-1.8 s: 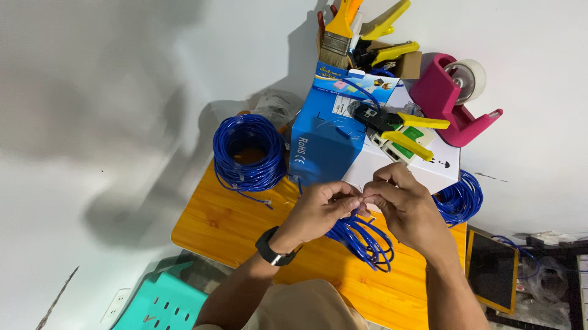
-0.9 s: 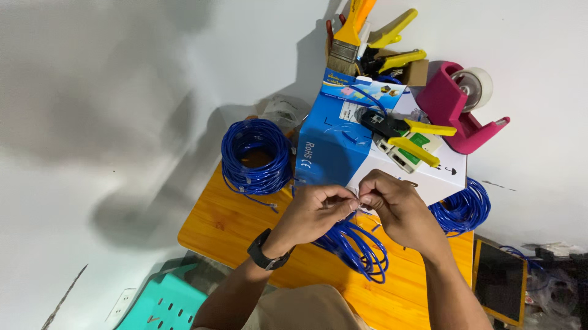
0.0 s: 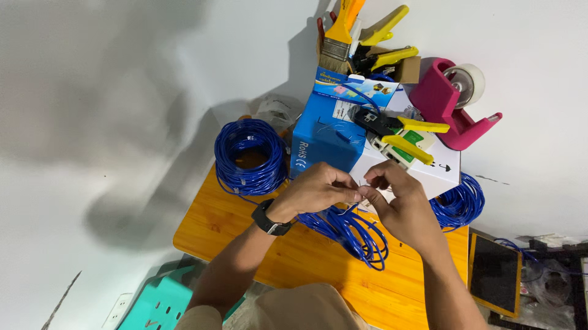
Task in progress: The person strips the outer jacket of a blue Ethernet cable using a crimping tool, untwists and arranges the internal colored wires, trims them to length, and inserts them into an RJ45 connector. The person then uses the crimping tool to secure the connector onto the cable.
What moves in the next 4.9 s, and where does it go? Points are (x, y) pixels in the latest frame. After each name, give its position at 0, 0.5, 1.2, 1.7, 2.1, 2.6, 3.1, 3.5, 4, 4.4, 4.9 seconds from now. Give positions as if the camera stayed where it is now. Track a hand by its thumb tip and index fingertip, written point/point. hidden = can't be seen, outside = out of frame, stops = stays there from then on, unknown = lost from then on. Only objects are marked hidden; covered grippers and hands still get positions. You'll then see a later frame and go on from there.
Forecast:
short looped blue Ethernet cable: (347, 230) (336, 215) (348, 227) (350, 230) (349, 227) (352, 229) (352, 240) (350, 246) (356, 242) (349, 234) (344, 238)
left hand: (358, 198)/(357, 197) (352, 189)/(355, 190) (352, 197)/(353, 197) (354, 194)/(355, 195) (350, 202)/(353, 199) (352, 201)/(354, 195) (357, 201)/(358, 201) (353, 203)/(354, 204) (354, 203)/(354, 203) (349, 198)/(352, 198) (345, 198)/(348, 201)
right hand: (362, 190)/(370, 182) (345, 215)/(343, 202) (358, 199)/(360, 190) (362, 186)/(365, 188) (357, 191)/(359, 191) (359, 186)/(362, 186) (362, 190)/(364, 192) (370, 198)/(366, 192) (370, 205)/(370, 193) (358, 213)/(360, 204) (366, 203)/(363, 197)

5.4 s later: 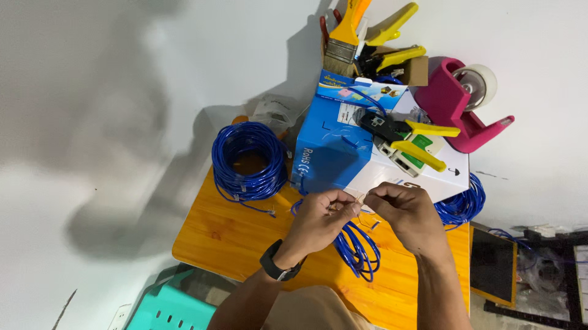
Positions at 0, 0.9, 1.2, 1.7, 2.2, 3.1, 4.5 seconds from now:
short looped blue Ethernet cable: (354, 245) (362, 236) (355, 240) (358, 245) (350, 241) (351, 233) (360, 239)
right hand: (369, 201)/(363, 201) (372, 199)/(370, 204) (365, 211)/(366, 209) (369, 199)/(367, 205) (399, 179)/(402, 181) (364, 208)/(365, 203) (373, 191)/(370, 200)

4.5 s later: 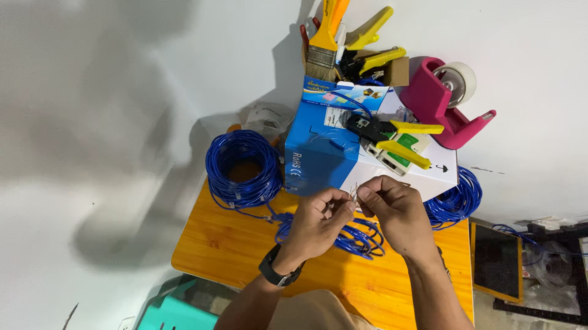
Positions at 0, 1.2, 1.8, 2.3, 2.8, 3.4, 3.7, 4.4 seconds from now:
short looped blue Ethernet cable: (351, 238) (355, 239) (353, 239) (355, 230) (354, 234) (351, 247) (356, 248) (364, 248)
left hand: (353, 206)/(352, 207) (354, 205)/(355, 204) (347, 200)/(351, 204) (355, 205)/(353, 202) (351, 204)/(349, 202) (356, 207)/(354, 209) (359, 207)/(353, 210) (364, 202)/(359, 208)
right hand: (362, 190)/(359, 199) (370, 197)/(366, 201) (358, 207)/(354, 206) (367, 193)/(364, 199) (345, 206)/(344, 198) (364, 194)/(359, 197) (368, 186)/(361, 197) (365, 191)/(370, 195)

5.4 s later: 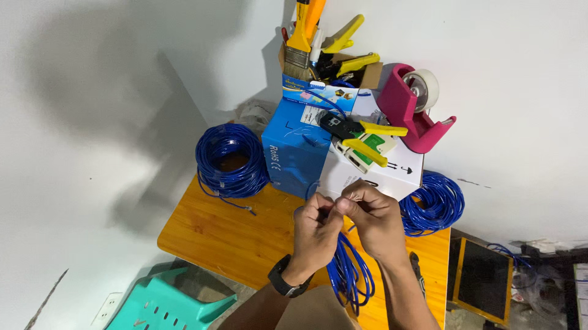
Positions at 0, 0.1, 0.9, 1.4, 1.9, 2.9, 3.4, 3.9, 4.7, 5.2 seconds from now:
short looped blue Ethernet cable: (347, 269) (353, 271) (362, 276) (350, 268) (304, 263) (280, 254) (284, 253) (287, 251) stops
left hand: (341, 208)/(336, 215) (346, 206)/(340, 215) (360, 216)/(355, 222) (347, 220)/(344, 220) (320, 209)/(311, 213) (293, 197)/(293, 201) (298, 197)/(297, 201) stops
right hand: (339, 201)/(341, 204) (345, 201)/(351, 204) (362, 199)/(363, 212) (349, 200)/(351, 214) (323, 187)/(328, 207) (336, 179)/(312, 186) (342, 175)/(313, 185) (342, 175)/(313, 188) (341, 177)/(317, 186) (340, 177)/(318, 183)

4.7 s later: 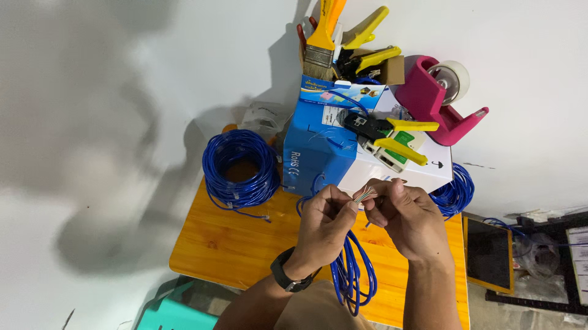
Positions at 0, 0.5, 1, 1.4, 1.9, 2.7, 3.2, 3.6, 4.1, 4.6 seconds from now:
short looped blue Ethernet cable: (351, 264) (351, 263) (344, 263) (341, 254) (337, 244) (339, 245) (335, 248) (338, 246) (341, 246) (343, 246)
black crimping tool with yellow handles: (383, 130) (383, 130) (383, 130) (383, 130) (382, 133) (371, 165) (357, 179) stops
left hand: (354, 204)/(353, 208) (354, 204)/(353, 209) (354, 202)/(351, 208) (346, 198)/(345, 204) (337, 185)/(338, 191) (350, 190)/(348, 193) (349, 190)/(348, 193) (350, 189)/(347, 194) (346, 190)/(348, 195) (344, 193)/(345, 195)
right hand: (402, 182)/(370, 192) (399, 181)/(369, 188) (358, 195)/(360, 200) (352, 186)/(356, 192) (384, 164)/(396, 113) (381, 188)/(369, 168) (364, 208)/(360, 204) (362, 212)/(356, 205) (359, 210)/(355, 207) (354, 207)/(355, 209)

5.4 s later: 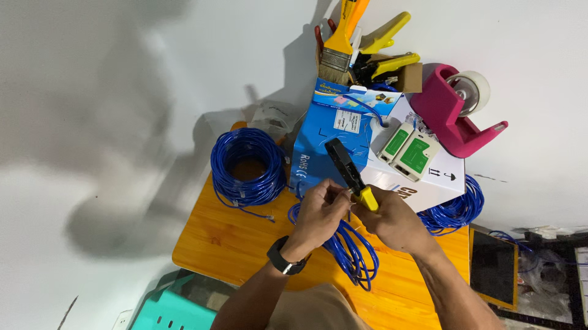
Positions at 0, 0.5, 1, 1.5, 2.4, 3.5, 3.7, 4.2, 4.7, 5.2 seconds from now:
short looped blue Ethernet cable: (349, 249) (341, 245) (348, 237) (357, 230) (365, 239) (368, 262) (366, 264) (363, 265) stops
black crimping tool with yellow handles: (357, 183) (355, 142) (343, 139) stops
clear RJ45 connector: hidden hidden hidden hidden (412, 118) (391, 192) (387, 196) (379, 201) (378, 208) (377, 210)
left hand: (350, 193)/(350, 197) (339, 192)/(339, 197) (343, 190)/(340, 195) (352, 186)/(350, 191) (361, 193)/(360, 198) (371, 206)/(375, 204) (371, 207)/(374, 205) (371, 209)/(370, 211) (372, 213)/(362, 201) (369, 217)/(353, 204)
right hand: (353, 208)/(357, 211) (353, 168)/(363, 129) (344, 166)/(351, 129) (419, 121)/(421, 119) (425, 119)/(416, 111) (401, 191)/(398, 182) (397, 197)/(395, 186) (389, 202)/(385, 191) (391, 210)/(384, 199) (389, 212)/(382, 203)

